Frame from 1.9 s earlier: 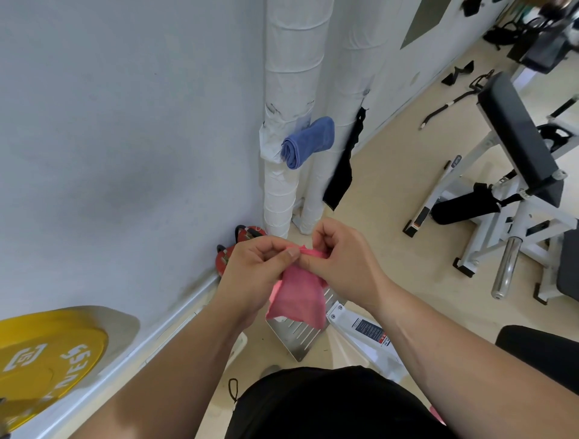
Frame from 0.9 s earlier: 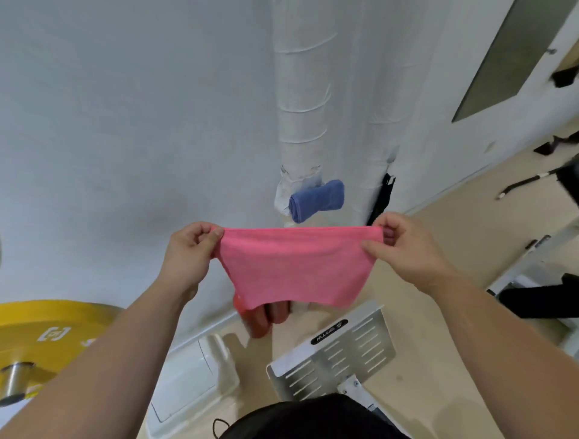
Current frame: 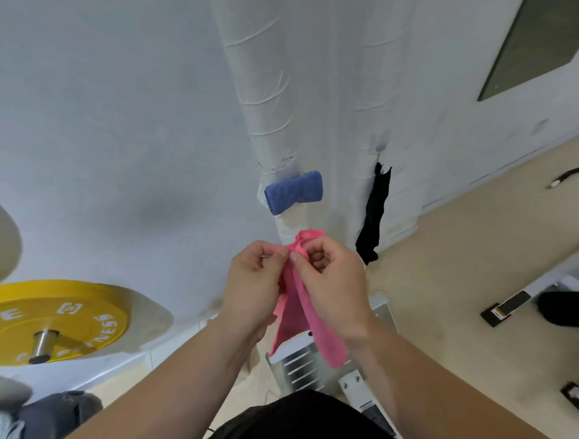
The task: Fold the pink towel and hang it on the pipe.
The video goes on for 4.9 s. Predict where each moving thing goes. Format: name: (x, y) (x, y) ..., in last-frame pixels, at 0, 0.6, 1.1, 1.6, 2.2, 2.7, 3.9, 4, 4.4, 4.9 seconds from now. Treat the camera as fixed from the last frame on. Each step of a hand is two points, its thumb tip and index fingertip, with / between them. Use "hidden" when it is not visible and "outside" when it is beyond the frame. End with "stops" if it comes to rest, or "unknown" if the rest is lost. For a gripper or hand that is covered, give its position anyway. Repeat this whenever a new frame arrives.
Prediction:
pink towel: (297, 299) (297, 286) (282, 291) (277, 284) (309, 253) (310, 278) (306, 276) (311, 276) (303, 258) (301, 235)
left hand: (283, 251)/(288, 261) (283, 246)/(282, 255) (272, 231)/(275, 235) (250, 222)/(259, 218) (270, 232)/(279, 207) (292, 230)/(320, 225) (290, 267)/(300, 240) (304, 265)/(312, 239) (285, 261)/(309, 222) (277, 242)/(271, 212)
right hand: (295, 253)/(300, 258) (301, 267)/(284, 258) (299, 264)/(289, 245) (300, 260)/(304, 256) (325, 205)/(326, 180) (327, 235)/(340, 207) (322, 247)/(326, 246) (317, 245)/(322, 245) (315, 234)/(318, 216) (316, 208)/(331, 170)

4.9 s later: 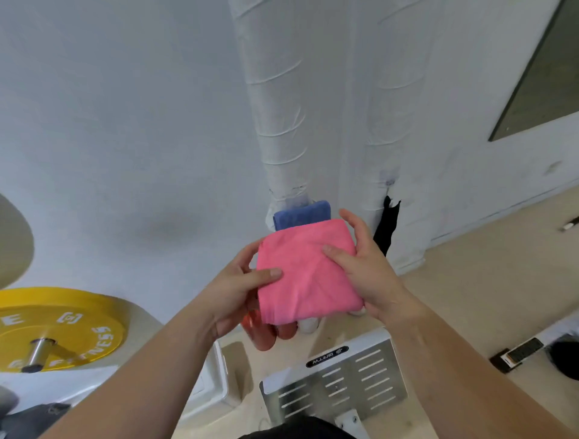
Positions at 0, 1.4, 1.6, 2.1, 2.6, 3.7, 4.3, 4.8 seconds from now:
pink towel: (306, 270) outside outside outside outside outside outside outside
left hand: (282, 275)/(278, 242) outside outside outside outside outside (202, 24)/outside (277, 350)/(282, 289)
right hand: (323, 243)/(340, 207) outside outside outside outside outside (288, 12)/outside (334, 389)/(363, 341)

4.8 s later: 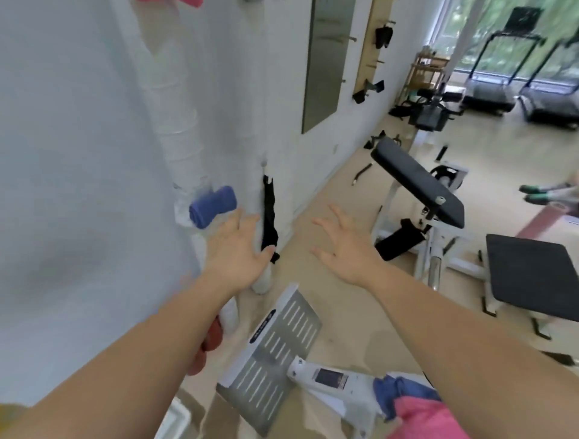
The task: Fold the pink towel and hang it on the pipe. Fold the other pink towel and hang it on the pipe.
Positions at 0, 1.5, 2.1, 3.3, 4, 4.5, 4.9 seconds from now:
pink towel: (425, 420) (502, 425) (519, 423) outside outside (221, 400) (253, 328)
left hand: (273, 246)/(254, 217) (465, 407)/(459, 404) (480, 403)/(486, 408) outside outside (170, 426)/outside (216, 333)/(211, 343)
right hand: (312, 245)/(313, 218) (500, 438)/(496, 423) (503, 433)/(513, 412) (382, 434)/outside outside (232, 312)/(228, 324) (251, 298)/(234, 285)

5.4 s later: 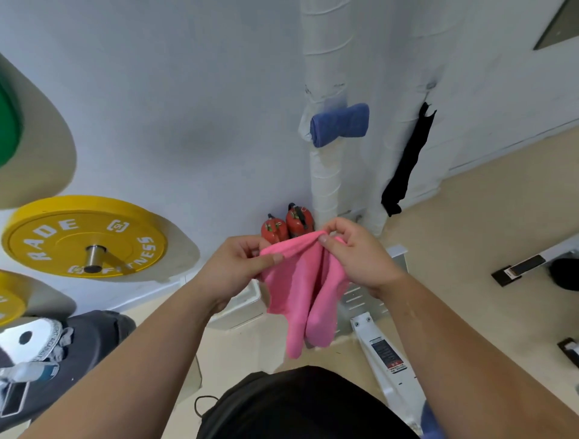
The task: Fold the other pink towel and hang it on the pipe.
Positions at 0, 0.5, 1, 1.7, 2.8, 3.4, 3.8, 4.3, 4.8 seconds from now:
pink towel: (306, 285) (312, 278) (309, 285) (302, 289) (300, 254) (320, 235) (318, 288) (315, 295) (337, 319)
left hand: (280, 257)/(276, 263) (298, 231)/(307, 234) (296, 242)/(307, 247) (307, 247)/(308, 252) (220, 201)/(233, 208) (236, 206)/(242, 212) (295, 236)/(300, 244) (302, 244)/(302, 257) (325, 260)/(325, 269)
right hand: (320, 236)/(319, 240) (319, 243)/(303, 234) (301, 244)/(300, 240) (303, 247)/(318, 242) (380, 212)/(396, 216) (401, 207)/(401, 210) (340, 244)/(326, 238) (318, 264)/(319, 259) (322, 258)/(332, 255)

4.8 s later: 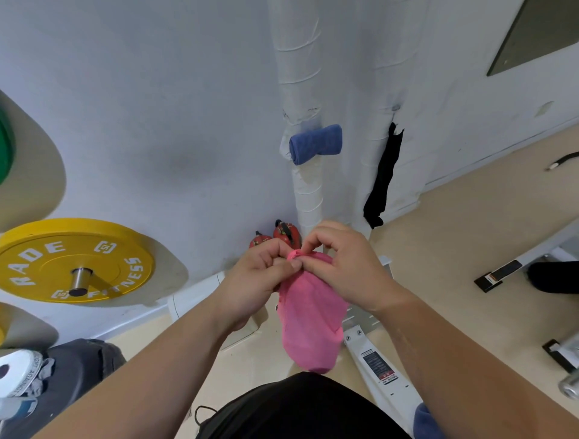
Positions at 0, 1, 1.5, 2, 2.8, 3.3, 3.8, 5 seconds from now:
pink towel: (310, 312) (311, 242) (299, 231) (291, 239) (313, 262) (330, 249) (324, 259) (288, 87)
left hand: (298, 259)/(298, 266) (275, 213)/(305, 166) (287, 196)/(323, 190) (235, 207)/(262, 183) (254, 250)/(270, 216) (338, 257)/(346, 223) (307, 244)/(329, 222) (271, 113)/(266, 68)
right hand: (296, 258)/(305, 255) (331, 172)/(345, 167) (325, 256)/(313, 244) (342, 272)/(329, 262) (369, 270)/(356, 245) (334, 244)/(328, 210) (336, 245)/(343, 187) (300, 116)/(299, 58)

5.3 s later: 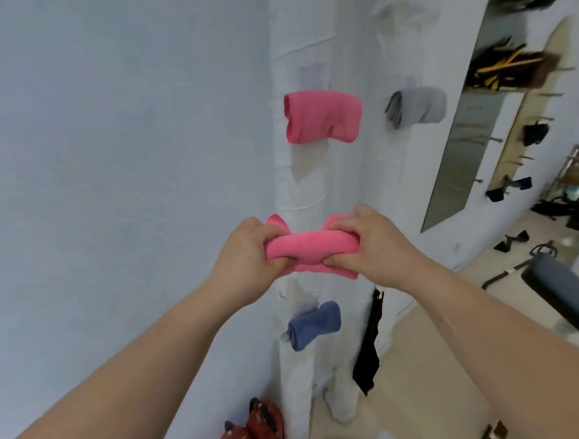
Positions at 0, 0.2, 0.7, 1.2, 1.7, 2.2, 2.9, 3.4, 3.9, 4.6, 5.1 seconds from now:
pink towel: (311, 248) (312, 219) (365, 102) outside outside outside outside outside outside stops
left hand: (290, 259)/(293, 244) (291, 223)/(293, 211) (352, 103)/(357, 73) (458, 10)/outside outside outside outside outside outside outside (280, 91)/(271, 57)
right hand: (325, 264)/(322, 237) (325, 226)/(326, 206) (391, 96)/(392, 91) (476, 5)/outside outside outside outside outside outside (373, 1)/outside (352, 90)/(350, 81)

